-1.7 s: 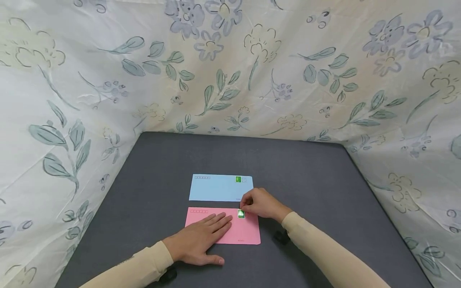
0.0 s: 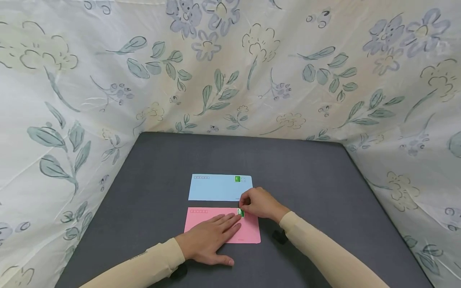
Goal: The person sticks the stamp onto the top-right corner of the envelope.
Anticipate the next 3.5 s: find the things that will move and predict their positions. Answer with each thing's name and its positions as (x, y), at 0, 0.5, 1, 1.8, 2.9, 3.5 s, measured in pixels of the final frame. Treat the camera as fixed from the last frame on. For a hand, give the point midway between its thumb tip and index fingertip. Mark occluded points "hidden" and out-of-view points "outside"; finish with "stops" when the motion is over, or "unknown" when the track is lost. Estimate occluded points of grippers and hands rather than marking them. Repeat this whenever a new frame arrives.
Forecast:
right hand: (243, 209) (242, 209) (245, 209) (248, 218) stops

